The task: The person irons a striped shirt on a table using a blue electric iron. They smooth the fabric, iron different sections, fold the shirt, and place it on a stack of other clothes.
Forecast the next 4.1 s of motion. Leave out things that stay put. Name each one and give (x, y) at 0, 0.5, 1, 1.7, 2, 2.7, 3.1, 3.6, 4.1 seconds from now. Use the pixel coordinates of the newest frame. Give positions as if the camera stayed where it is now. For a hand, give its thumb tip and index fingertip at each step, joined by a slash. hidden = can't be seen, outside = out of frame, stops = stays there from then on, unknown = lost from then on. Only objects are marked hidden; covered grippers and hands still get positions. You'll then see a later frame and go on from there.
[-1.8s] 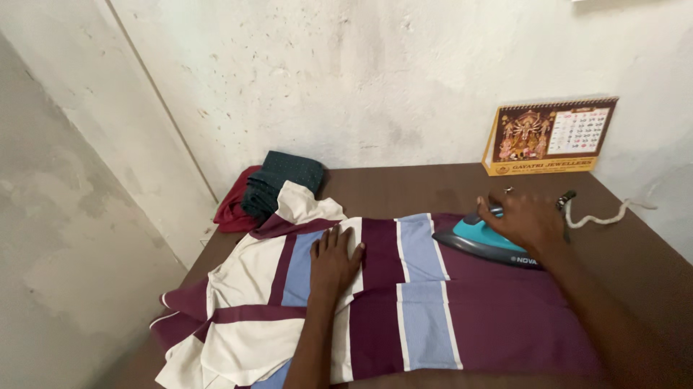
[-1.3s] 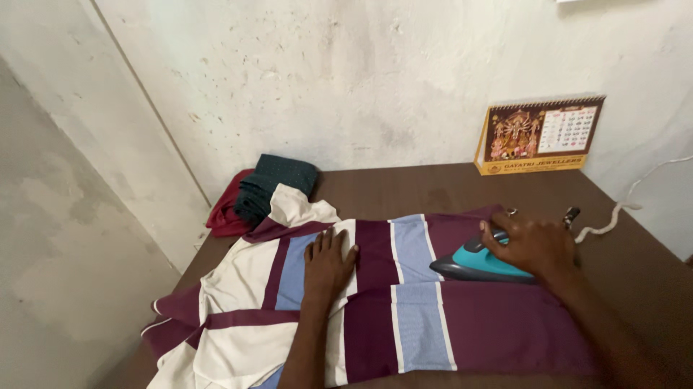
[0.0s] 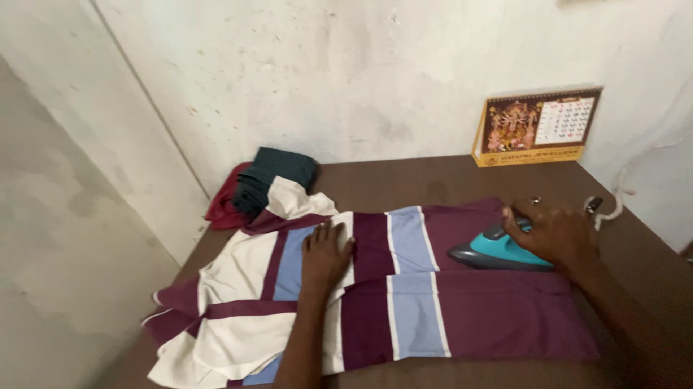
blue electric iron: (507, 250) (509, 226) (505, 213) (590, 189) (577, 186) (557, 189) stops
left hand: (352, 241)/(339, 224) (352, 242)/(339, 225) (350, 239)/(337, 222) (345, 241)/(333, 224) (347, 241)/(335, 223) (347, 243)/(335, 225) (352, 240)/(338, 223) (280, 209)/(265, 195) (250, 198)/(241, 193)
right hand: (508, 218)/(516, 209) (505, 186)/(516, 193) (508, 166)/(517, 185) (672, 186)/(618, 200) (640, 190)/(594, 198) (459, 220)/(470, 179) (450, 252)/(446, 223) (470, 212)/(472, 194) (479, 212)/(483, 206)

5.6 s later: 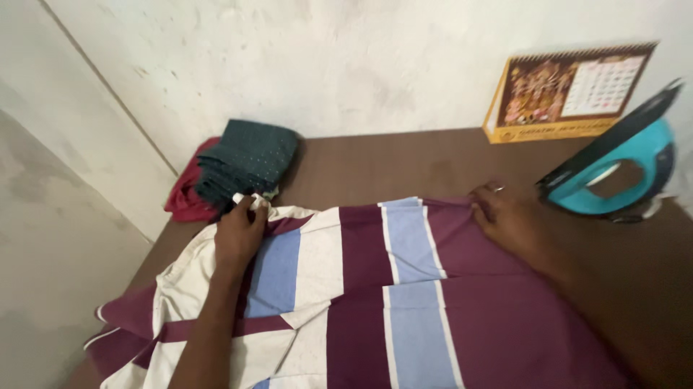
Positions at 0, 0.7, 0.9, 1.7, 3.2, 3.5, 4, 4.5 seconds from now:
maroon, white and blue striped shirt: (361, 292) (355, 304) (351, 316) (365, 316) (406, 308) (408, 313) stops
left hand: (265, 204)/(256, 204) (175, 184)/(185, 197) (165, 223)/(178, 233) (215, 277)/(207, 279) (256, 257)/(252, 255) (245, 257)/(239, 246) (243, 274)/(261, 252) (272, 267)/(250, 229)
right hand: (475, 207)/(475, 195) (512, 214)/(506, 195) (524, 236)/(514, 216) (460, 255)/(468, 243) (328, 256)/(334, 246) (330, 254)/(312, 234) (332, 244)/(314, 234) (332, 270)/(318, 221)

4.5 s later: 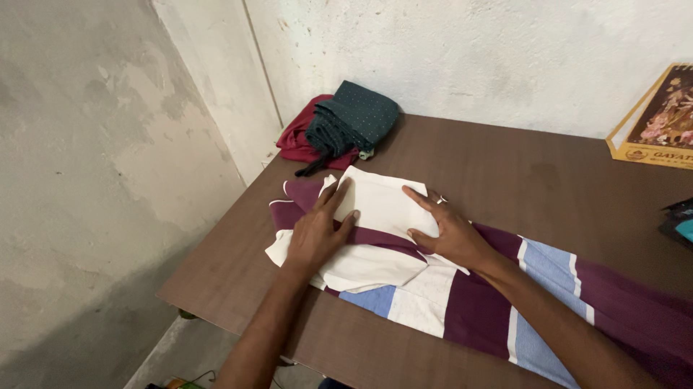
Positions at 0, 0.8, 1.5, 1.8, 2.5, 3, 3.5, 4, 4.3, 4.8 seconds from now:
blue electric iron: (680, 225) (680, 225) (680, 225) (680, 225) (680, 225) outside outside (551, 205) (407, 214) (394, 228)
left hand: (356, 216)/(345, 178) (369, 232)/(369, 210) (413, 224)/(405, 191) (430, 219)/(440, 186) (434, 219)/(432, 193) (435, 222)/(440, 197) (437, 217)/(438, 197) (354, 214)/(350, 202) (325, 213)/(322, 190) (324, 214)/(314, 187)
right hand: (408, 235)/(406, 186) (404, 233)/(395, 216) (541, 243)/(542, 210) (585, 257)/(587, 226) (666, 239)/(678, 220) outside outside (564, 180)/(576, 157) (414, 190)/(420, 164) (362, 211)/(374, 178)

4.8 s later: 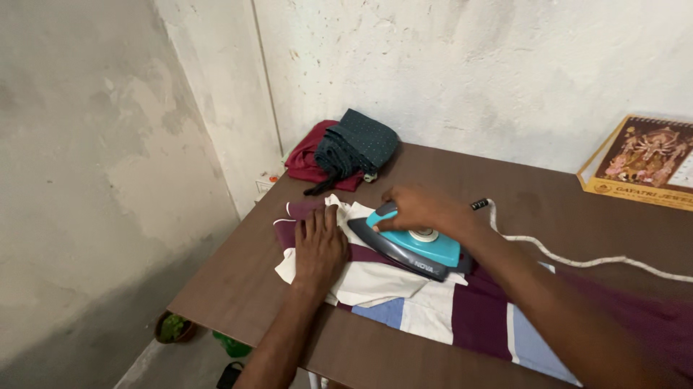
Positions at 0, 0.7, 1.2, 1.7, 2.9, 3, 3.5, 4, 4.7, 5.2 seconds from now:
blue electric iron: (412, 244) (408, 249) (407, 241) (405, 243) (396, 240) (394, 238) (406, 245) (398, 240) (403, 245) (417, 249)
right hand: (377, 229)/(386, 200) (375, 245)/(382, 214) (375, 235)/(385, 205) (379, 243)/(385, 212) (366, 228)/(377, 204) (365, 224)/(379, 200) (378, 246)/(381, 215) (370, 230)/(381, 203) (377, 227)/(393, 207) (393, 249)/(394, 219)

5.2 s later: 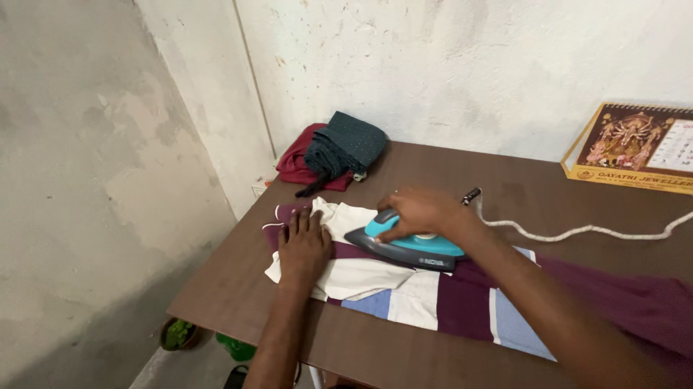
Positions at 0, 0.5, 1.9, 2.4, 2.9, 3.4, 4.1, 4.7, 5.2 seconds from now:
blue electric iron: (407, 241) (403, 238) (527, 290) (547, 314) (540, 275) (571, 315) (568, 276) (604, 285) (618, 310)
left hand: (324, 229)/(316, 211) (324, 227)/(316, 210) (425, 249)/(424, 226) (463, 267)/(450, 245) (464, 268)/(451, 241) (466, 269)/(453, 241) (470, 261)/(458, 234) (468, 273)/(455, 245) (469, 271)/(454, 244)
right hand: (381, 242)/(383, 213) (373, 226)/(388, 202) (488, 274)/(500, 246) (513, 295)/(527, 268) (510, 250)/(531, 233) (537, 290)/(554, 268) (539, 260)/(551, 235) (570, 255)/(594, 235) (579, 282)/(605, 258)

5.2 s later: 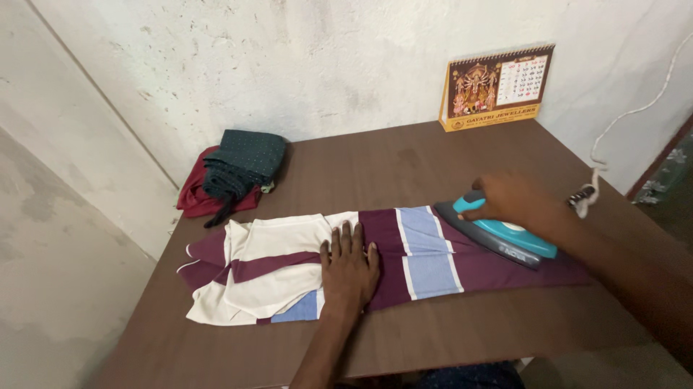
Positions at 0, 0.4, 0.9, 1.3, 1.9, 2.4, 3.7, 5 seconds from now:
blue electric iron: (498, 231) (509, 244) (509, 217) (531, 244) (516, 168) (494, 125) (491, 132) (491, 132)
maroon, white and blue striped shirt: (384, 258) (384, 258) (384, 258) (384, 258) (384, 258) (384, 258) (384, 258) (355, 252)
left hand: (373, 246)/(355, 225) (372, 247)/(354, 225) (371, 243)/(354, 222) (372, 246)/(355, 224) (371, 245)/(354, 223) (370, 241)/(354, 219) (368, 238)/(355, 217) (344, 202)/(340, 210)
right hand: (463, 219)/(478, 190) (478, 230)/(497, 208) (479, 203)/(495, 180) (499, 229)/(516, 205) (486, 152)/(507, 134) (503, 117)/(521, 102) (474, 208)/(489, 206) (417, 210)/(426, 193)

